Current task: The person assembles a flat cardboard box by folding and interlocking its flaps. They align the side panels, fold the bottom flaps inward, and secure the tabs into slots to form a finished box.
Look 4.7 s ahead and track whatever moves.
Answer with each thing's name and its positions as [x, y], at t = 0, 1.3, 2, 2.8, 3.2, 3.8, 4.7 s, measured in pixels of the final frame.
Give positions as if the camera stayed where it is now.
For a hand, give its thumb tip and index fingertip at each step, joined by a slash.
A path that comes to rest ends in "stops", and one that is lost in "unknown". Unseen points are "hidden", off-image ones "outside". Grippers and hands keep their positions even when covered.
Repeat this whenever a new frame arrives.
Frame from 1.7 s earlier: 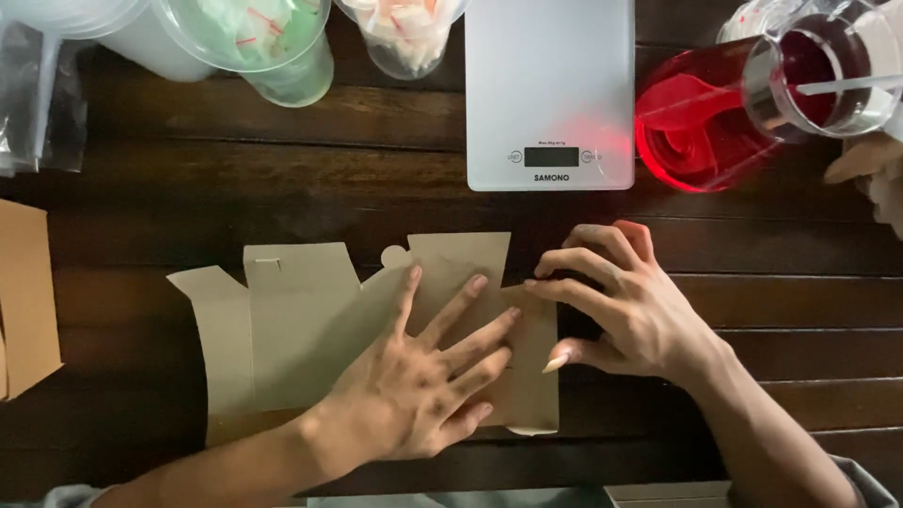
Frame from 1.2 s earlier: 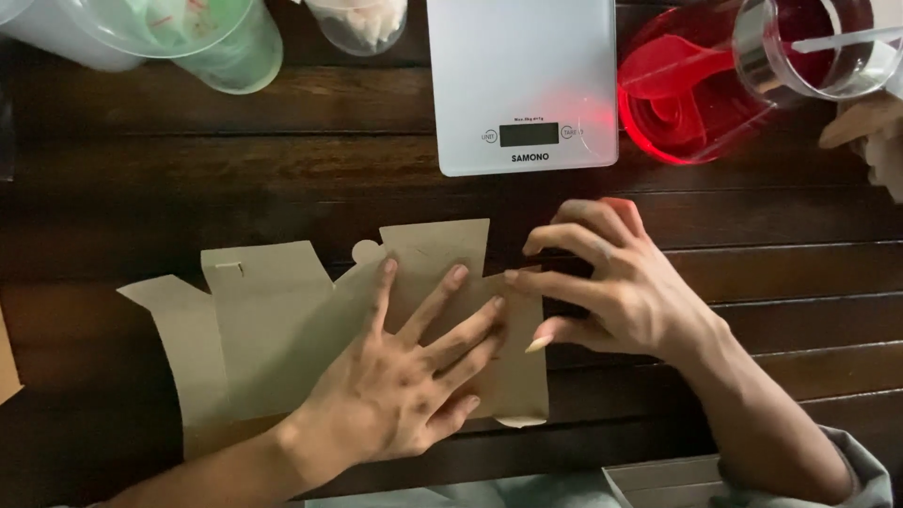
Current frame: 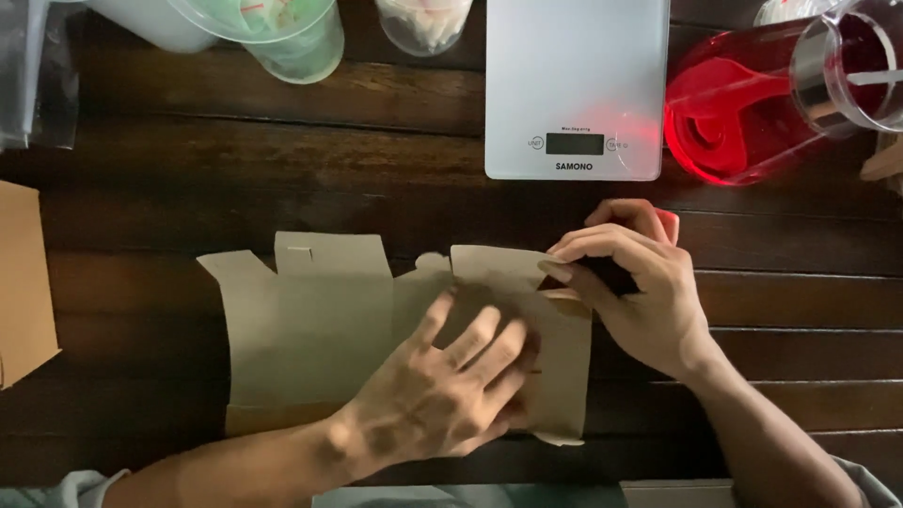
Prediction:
flat brown cardboard box blank: [406, 341] [427, 316] [438, 332] [442, 335] [445, 334] [442, 328] [440, 316]
left hand: [529, 414]/[515, 361] [512, 366]/[499, 300] [508, 387]/[512, 322] [518, 387]/[512, 320] [525, 384]/[516, 320] [492, 411]/[506, 329] [484, 379]/[499, 307]
right hand: [557, 268]/[559, 263] [509, 351]/[513, 276] [506, 391]/[510, 285] [528, 336]/[548, 293] [541, 332]/[566, 291] [546, 324]/[579, 301] [474, 280]/[483, 223]

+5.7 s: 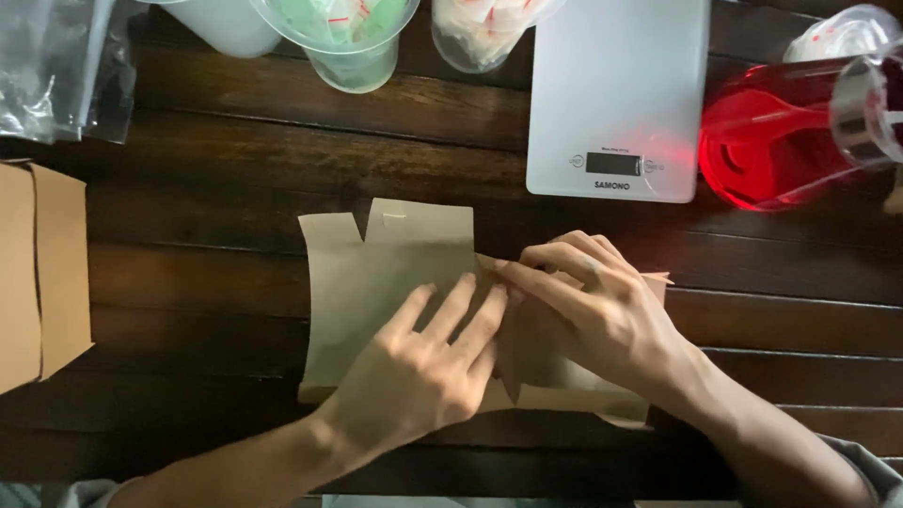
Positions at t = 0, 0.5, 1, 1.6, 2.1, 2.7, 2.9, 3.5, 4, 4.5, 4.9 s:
flat brown cardboard box blank: [477, 319] [475, 306] [474, 304] [476, 310] [478, 310] [480, 311] [479, 318] [499, 302] [528, 347] [532, 354] [544, 351]
left hand: [485, 333]/[483, 328] [497, 326]/[479, 331] [493, 320]/[485, 322] [504, 342]/[489, 336] [494, 332]/[494, 328] [522, 376]/[496, 320] [520, 382]/[485, 335] [474, 407]/[488, 296] [497, 445]/[523, 343] [485, 450]/[496, 367] [484, 437]/[471, 356]
right hand: [517, 288]/[498, 260] [514, 282]/[491, 247] [510, 293]/[495, 262] [509, 296]/[507, 277] [514, 299]/[522, 273] [517, 286]/[530, 285] [508, 284]/[522, 271] [544, 267]/[546, 248] [523, 296]/[510, 226] [498, 320]/[498, 302] [501, 315]/[495, 289]

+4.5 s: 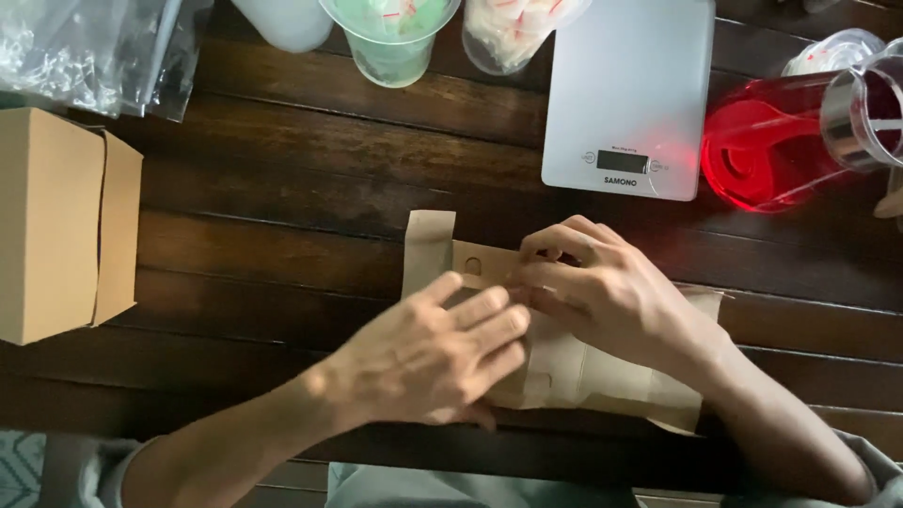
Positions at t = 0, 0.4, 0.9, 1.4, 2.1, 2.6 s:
left hand: [498, 419]/[513, 338] [498, 407]/[488, 331] [496, 402]/[481, 335] [485, 378]/[476, 337] [474, 369]/[474, 333] [508, 382]/[476, 333]
right hand: [517, 293]/[517, 278] [519, 290]/[514, 267] [535, 284]/[516, 261] [531, 282]/[518, 266] [497, 298]/[468, 237] [507, 311]/[494, 264]

